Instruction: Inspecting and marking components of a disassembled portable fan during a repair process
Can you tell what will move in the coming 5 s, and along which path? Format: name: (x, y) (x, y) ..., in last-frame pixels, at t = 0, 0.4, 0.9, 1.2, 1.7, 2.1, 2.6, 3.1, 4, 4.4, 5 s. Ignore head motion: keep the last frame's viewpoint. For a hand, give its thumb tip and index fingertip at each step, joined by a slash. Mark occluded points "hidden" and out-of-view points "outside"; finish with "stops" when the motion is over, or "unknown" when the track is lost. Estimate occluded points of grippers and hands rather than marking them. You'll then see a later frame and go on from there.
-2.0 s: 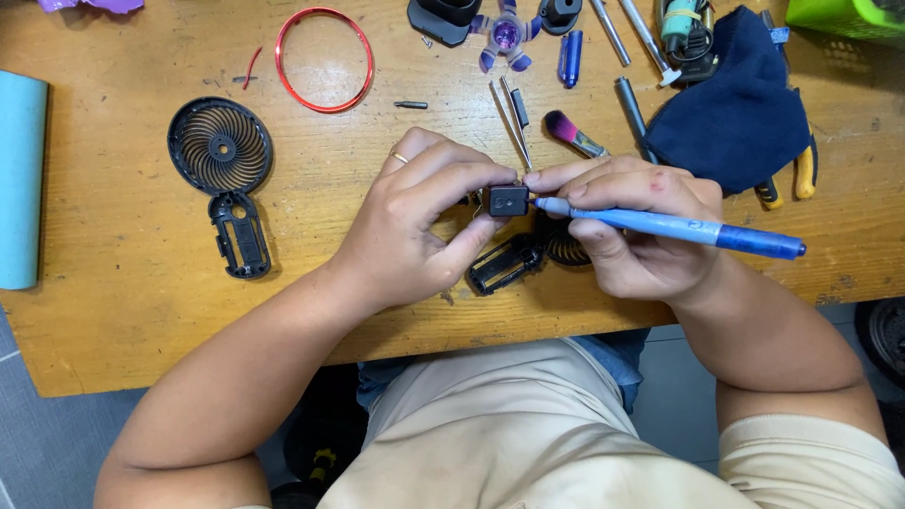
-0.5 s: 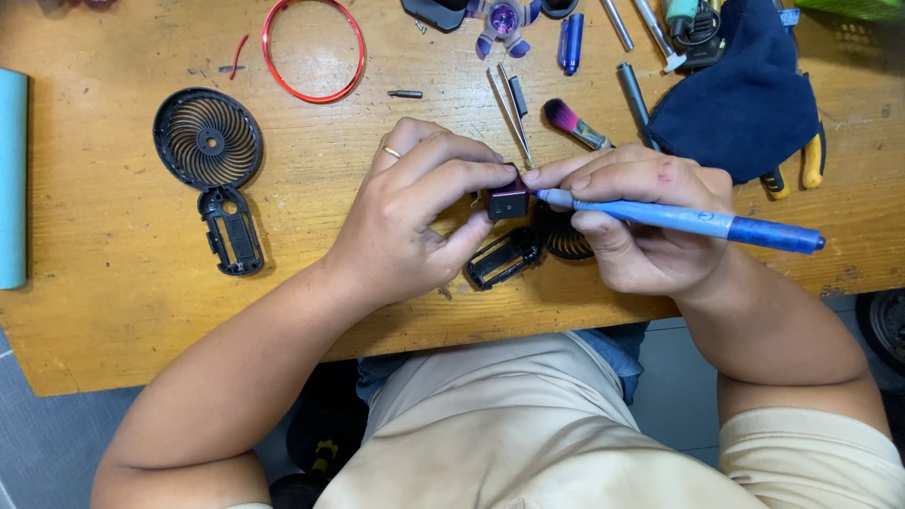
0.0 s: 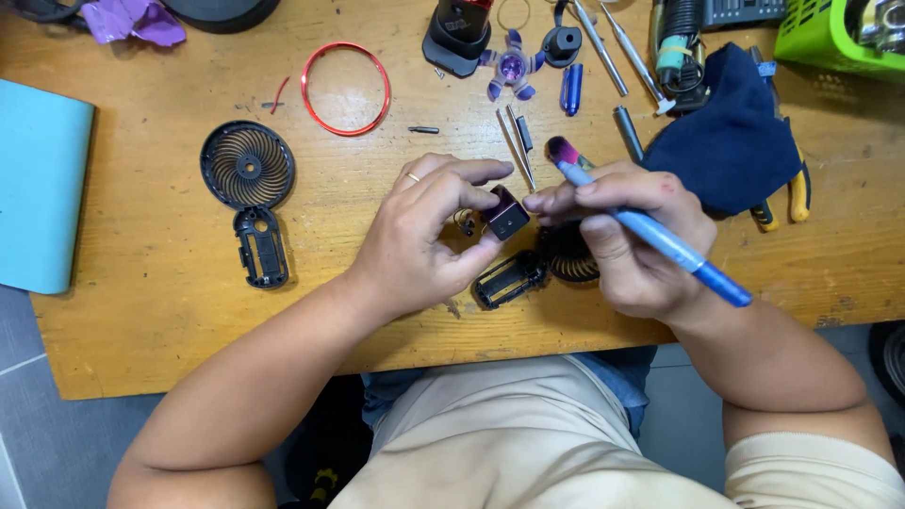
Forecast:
blue marker pen: (653, 232) (590, 217) (669, 223) (677, 232) (659, 248) (660, 248) (662, 253) (660, 253) (658, 260) (656, 262) (666, 247)
left hand: (501, 230)/(489, 209) (502, 231)/(494, 189) (500, 223)/(510, 184) stops
right hand: (592, 219)/(588, 194) (517, 242)/(558, 180) (608, 216)/(589, 181) (595, 233)/(578, 204) (564, 239)/(570, 216) (568, 240)/(571, 218) (569, 247)/(573, 227) (570, 242)/(572, 222) (567, 253)/(569, 232) (563, 257)/(567, 236) (571, 242)/(570, 222)

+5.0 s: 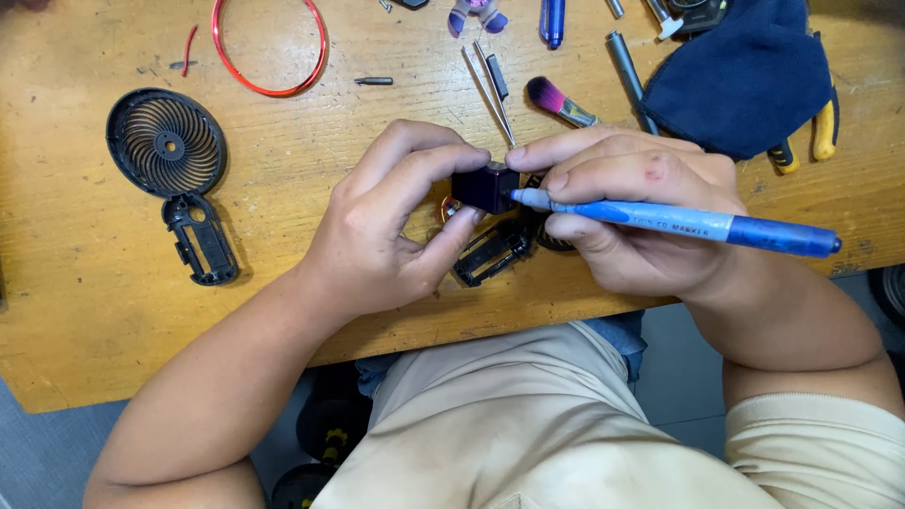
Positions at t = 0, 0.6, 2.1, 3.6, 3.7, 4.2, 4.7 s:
blue marker pen: (673, 221) (660, 236) (662, 231) (666, 238) (659, 241) (664, 227) (668, 230)
right hand: (554, 221)/(553, 193) (545, 236)/(547, 212) (565, 228)/(552, 191) (561, 235)/(552, 199) (556, 240)/(548, 201) (562, 224)/(553, 180) (559, 225)/(551, 189)

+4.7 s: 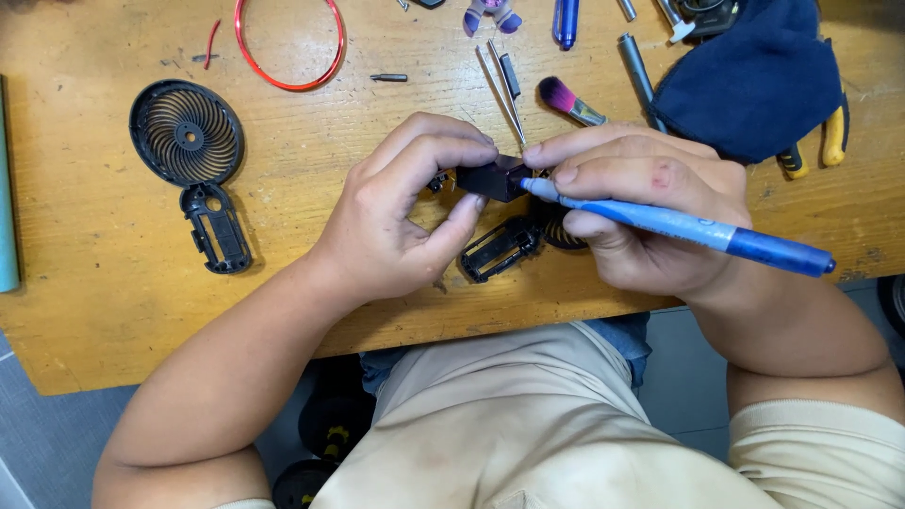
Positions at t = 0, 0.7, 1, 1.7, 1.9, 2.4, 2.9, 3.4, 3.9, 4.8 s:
blue marker pen: (676, 225) (670, 211) (668, 218) (664, 230) (667, 226) (667, 231) (700, 211) (699, 195) (696, 181) (691, 220)
left hand: (476, 191)/(487, 157) (476, 193)/(492, 153) (475, 194)/(487, 158) (476, 193)/(488, 156) (476, 193)/(488, 156) (479, 194)/(488, 158) (479, 195)/(485, 163) (485, 205)/(478, 159) (497, 208)/(496, 132) (485, 200)/(500, 150)
right hand: (568, 219)/(561, 184) (573, 213)/(561, 185) (569, 218)/(561, 186) (563, 236)/(555, 196) (567, 230)/(559, 195) (567, 233)/(560, 198) (593, 216)/(578, 182) (608, 193)/(593, 156) (609, 185)/(596, 141) (588, 220)/(576, 182)

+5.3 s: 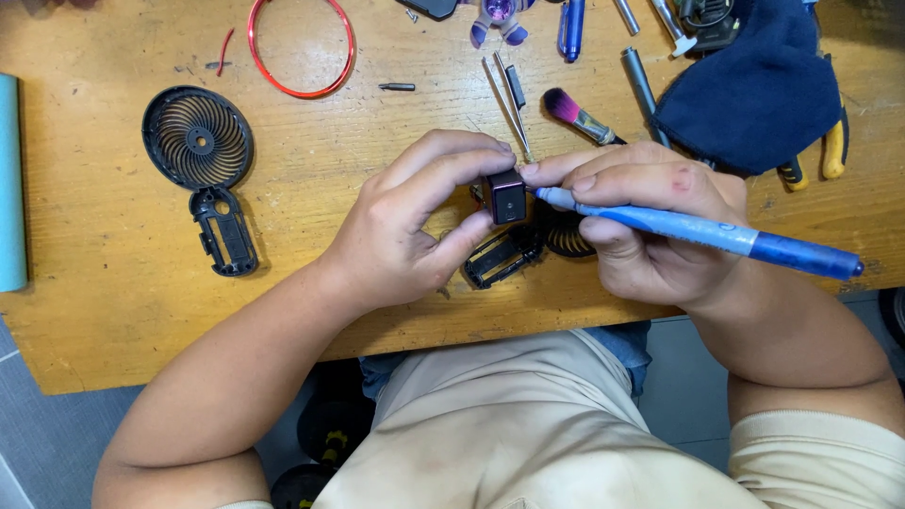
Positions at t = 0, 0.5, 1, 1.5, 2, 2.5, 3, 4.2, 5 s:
right hand: (594, 231)/(584, 194) (595, 234)/(584, 193) (592, 235)/(581, 202) (586, 238)/(575, 210) (586, 237)/(572, 214) (585, 236)/(575, 205) (592, 233)/(582, 199) (597, 230)/(585, 192) (599, 233)/(589, 192)

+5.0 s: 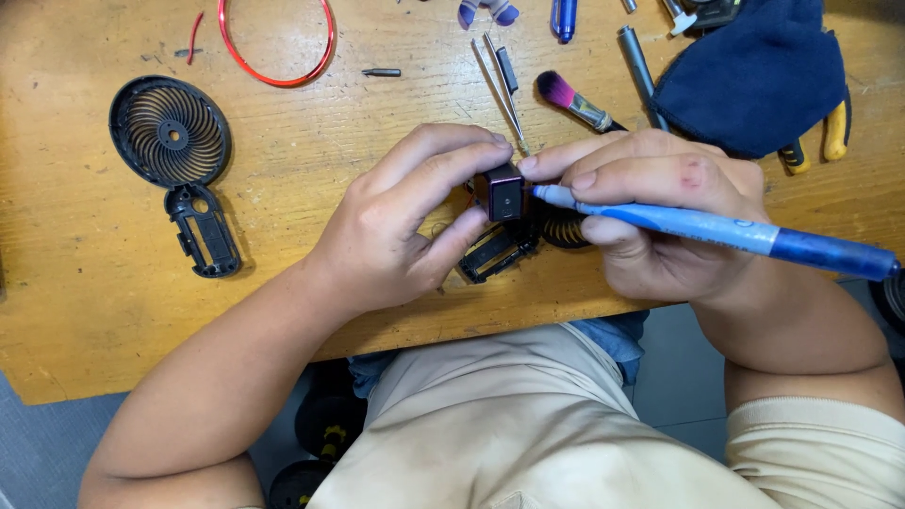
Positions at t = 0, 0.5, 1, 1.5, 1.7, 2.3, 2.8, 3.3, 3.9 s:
right hand: (599, 227)/(587, 183) (596, 233)/(582, 197) (586, 243)/(574, 208) (594, 235)/(580, 195) (586, 244)/(606, 182) (588, 239)/(576, 196) (598, 235)/(680, 188) (588, 227)/(580, 188) (584, 234)/(572, 203)

